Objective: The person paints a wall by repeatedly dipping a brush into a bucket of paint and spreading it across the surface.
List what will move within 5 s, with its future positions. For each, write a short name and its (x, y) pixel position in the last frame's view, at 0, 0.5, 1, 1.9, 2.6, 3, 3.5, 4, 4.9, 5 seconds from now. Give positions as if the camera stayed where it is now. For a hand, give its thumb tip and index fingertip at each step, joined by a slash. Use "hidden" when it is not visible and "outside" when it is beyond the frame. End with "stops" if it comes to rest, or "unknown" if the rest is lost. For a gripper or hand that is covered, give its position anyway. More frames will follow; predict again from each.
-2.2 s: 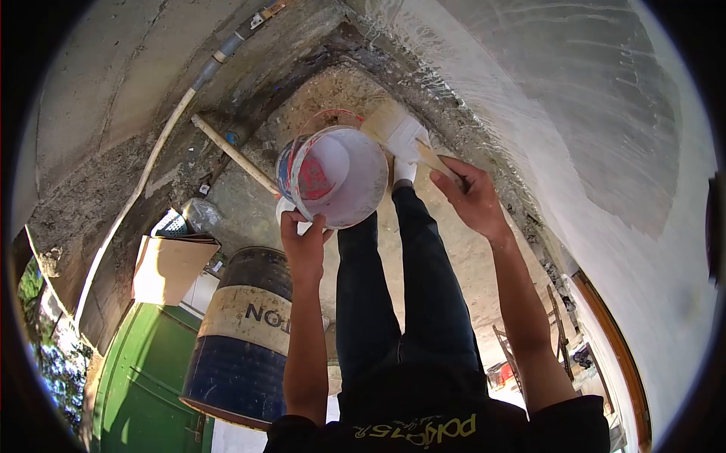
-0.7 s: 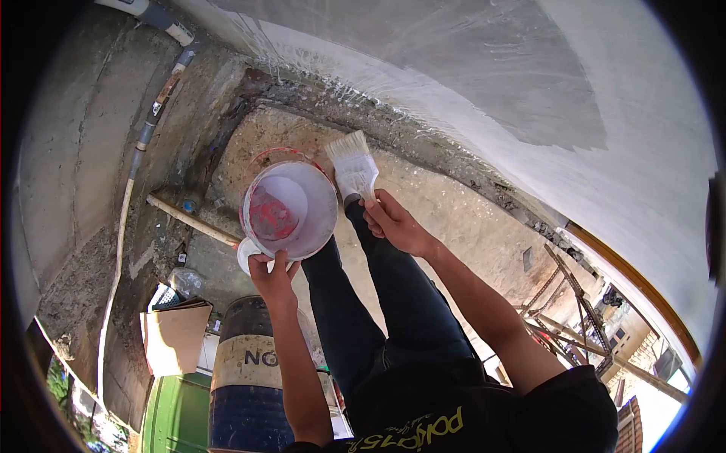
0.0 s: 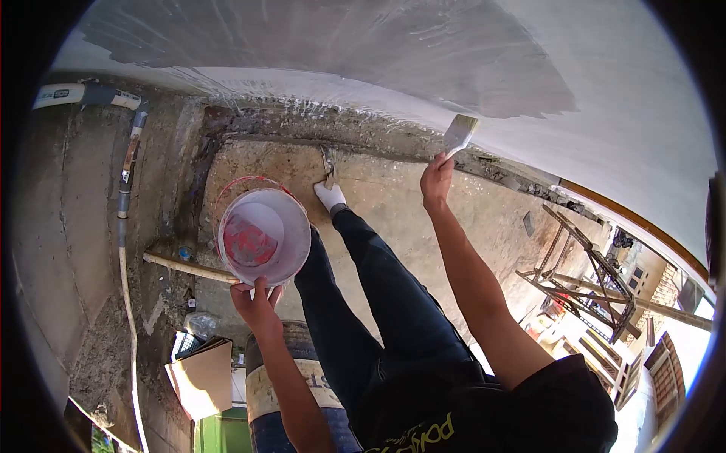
blue and white paint bucket with red handle: (264, 237) (254, 241) (252, 238) (247, 240) (230, 258) (223, 266) (215, 277) (209, 277) (210, 285) (212, 286)
wide paintbrush with wooden handle: (457, 137) (341, 100) (476, 140) (450, 130) (359, 105) (352, 92) (261, 90) (324, 86) (276, 85) (233, 75)
left hand: (262, 277)/(252, 284) (249, 282)/(238, 289) (245, 278)/(236, 285) (243, 281)/(233, 288) (231, 298)/(223, 305) (229, 303)/(222, 311) (223, 312)/(218, 320) (219, 310)/(215, 319) (222, 318)/(219, 326) (223, 318)/(220, 327)
right hand: (441, 151)/(437, 159) (335, 131)/(340, 138) (458, 154)/(456, 161) (432, 142)/(430, 150) (349, 129)/(356, 135) (324, 111)/(331, 116) (256, 119)/(265, 119) (302, 106)/(310, 110) (259, 107)/(264, 117) (217, 102)/(223, 107)

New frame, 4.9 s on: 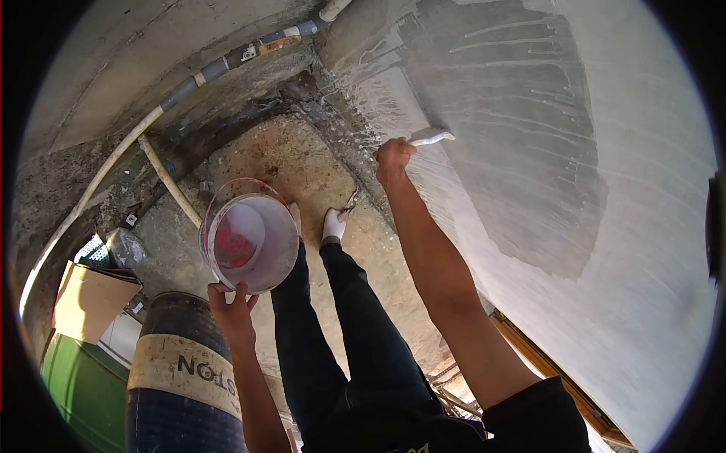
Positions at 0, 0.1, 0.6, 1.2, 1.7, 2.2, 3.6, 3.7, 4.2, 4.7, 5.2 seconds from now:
blue and white paint bucket with red handle: (252, 242) (252, 244) (257, 245) (274, 244) (341, 235) (378, 244) (399, 275) (407, 280) (420, 293) (406, 293) (389, 283)
wide paintbrush with wooden handle: (429, 137) (404, 93) (423, 128) (434, 154) (472, 230) (413, 257) (405, 288) (413, 291) (419, 304) (413, 302) (399, 293)
left hand: (243, 285)/(231, 291) (243, 286)/(231, 292) (246, 287)/(233, 293) (258, 285)/(242, 288) (318, 269)/(302, 268) (358, 272)/(345, 268) (379, 300)/(369, 299) (390, 304)/(379, 302) (406, 314)/(395, 314) (391, 317)/(382, 317) (375, 309)/(362, 310)
right hand: (403, 137)/(394, 145) (373, 97)/(367, 102) (408, 147)/(411, 153) (412, 158)/(411, 164) (455, 235)/(451, 239) (429, 280)/(429, 269) (408, 309)/(412, 301) (413, 313)/(417, 306) (420, 324)/(425, 316) (417, 323)/(419, 317) (406, 315)/(406, 309)

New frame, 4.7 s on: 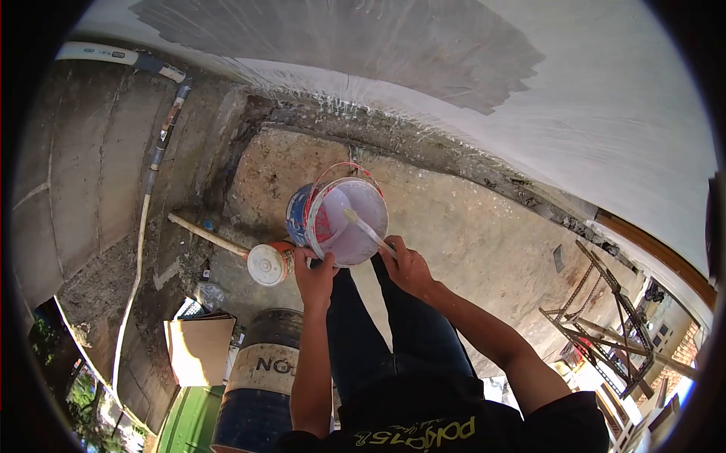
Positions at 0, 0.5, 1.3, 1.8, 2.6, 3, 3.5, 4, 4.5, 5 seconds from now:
blue and white paint bucket with red handle: (340, 221) (312, 218) (247, 222) (260, 243) (281, 236) stops
wide paintbrush with wooden handle: (365, 228) (343, 224) (304, 171) (302, 122) (276, 81) (369, 104) (253, 81) (349, 94) (269, 78) (326, 85)
left hand: (331, 253)/(316, 256) (308, 250)/(294, 254) (246, 252)/(242, 259) (265, 268)/(269, 268) (280, 261)/(285, 264) stops
right hand: (383, 252)/(389, 244) (360, 245)/(366, 240) (305, 199)/(313, 195) (298, 144)/(306, 144) (277, 99)/(285, 101) (357, 119)/(363, 124) (246, 101)/(254, 105) (340, 115)/(344, 121) (254, 95)/(263, 99) (321, 108)/(327, 114)

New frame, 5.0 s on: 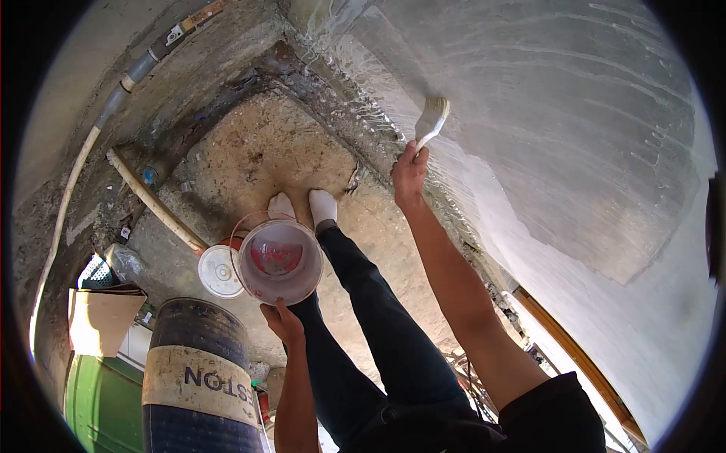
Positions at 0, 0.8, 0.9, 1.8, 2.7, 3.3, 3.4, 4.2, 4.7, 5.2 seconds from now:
blue and white paint bucket with red handle: (280, 262) (283, 262) (282, 262) (279, 260) (275, 254) (275, 253) (275, 254) (285, 258) (307, 262) (319, 275)
wide paintbrush with wooden handle: (431, 121) (328, 6) (326, 7) (326, 12) (385, 98) (376, 88) (405, 126) (406, 119) (473, 198) (479, 189)
left hand: (278, 297)/(278, 301) (280, 297)/(281, 303) (280, 297)/(280, 303) (277, 296)/(277, 302) (271, 291)/(272, 296) (271, 289)/(271, 295) (270, 290)/(270, 295) (283, 293)/(280, 300) (299, 299)/(289, 296) (306, 313)/(295, 317)
right hand: (410, 143)/(408, 150) (293, 27)/(312, 31) (295, 33)/(311, 37) (287, 41)/(283, 43) (351, 138)/(352, 136) (370, 118)/(366, 114) (390, 141)/(390, 145) (387, 138)/(385, 140) (456, 207)/(454, 210) (461, 204)/(460, 206)

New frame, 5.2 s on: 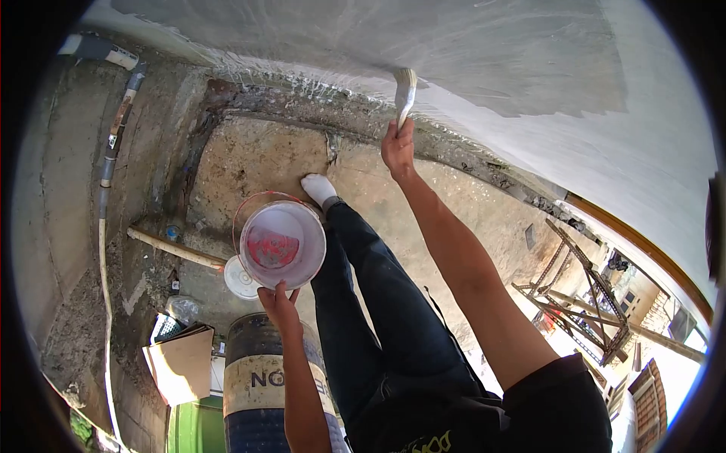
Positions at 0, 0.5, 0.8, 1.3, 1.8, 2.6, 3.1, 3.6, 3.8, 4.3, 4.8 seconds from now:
blue and white paint bucket with red handle: (282, 245) (293, 253) (293, 253) (289, 263) (301, 257) (298, 251) (303, 252) (321, 242) (327, 232) (348, 222) (345, 237)
wide paintbrush with wooden handle: (405, 96) (386, 165) (323, 225) (310, 252) (314, 250) (313, 247) (329, 238) (350, 231) (381, 205) (418, 107) (493, 154)
left hand: (281, 281)/(275, 288) (292, 287)/(280, 293) (294, 285)/(281, 293) (286, 292)/(275, 303) (298, 285)/(284, 297) (289, 280)/(276, 291) (296, 280)/(281, 291) (312, 270)/(295, 280) (315, 263)/(300, 272) (349, 255)/(334, 255) (342, 266)/(332, 277)
right hand: (393, 120)/(397, 123) (404, 195)/(403, 191) (354, 249)/(350, 229) (344, 260)/(337, 246) (331, 264)/(330, 257) (333, 259)/(337, 251) (358, 259)/(359, 249) (372, 253)/(376, 243) (395, 237)/(397, 227) (414, 131)/(416, 134) (477, 160)/(472, 166)

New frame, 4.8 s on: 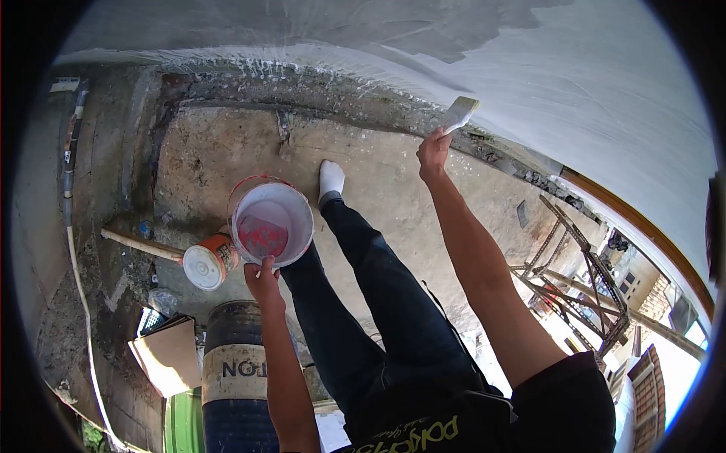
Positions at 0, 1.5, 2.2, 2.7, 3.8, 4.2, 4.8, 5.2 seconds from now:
blue and white paint bucket with red handle: (272, 224) (243, 221) (237, 221) (219, 232) (222, 229) (226, 225) (220, 219) (219, 208)
wide paintbrush with wooden handle: (456, 117) (358, 63) (435, 97) (294, 64) (307, 64) (425, 101) (281, 63) (421, 112)
left hand: (269, 256)/(260, 268) (238, 255)/(229, 265) (230, 256)/(221, 266) (215, 265)/(206, 274) (213, 263)/(204, 271) (218, 259)/(209, 268) (215, 252)/(207, 260) (215, 242)/(206, 250)
right hand: (435, 125)/(431, 133) (326, 84)/(334, 93) (412, 109)/(415, 116) (291, 90)/(302, 93) (304, 91)/(313, 91) (410, 118)/(412, 122) (265, 88)/(267, 90) (399, 118)/(399, 119)

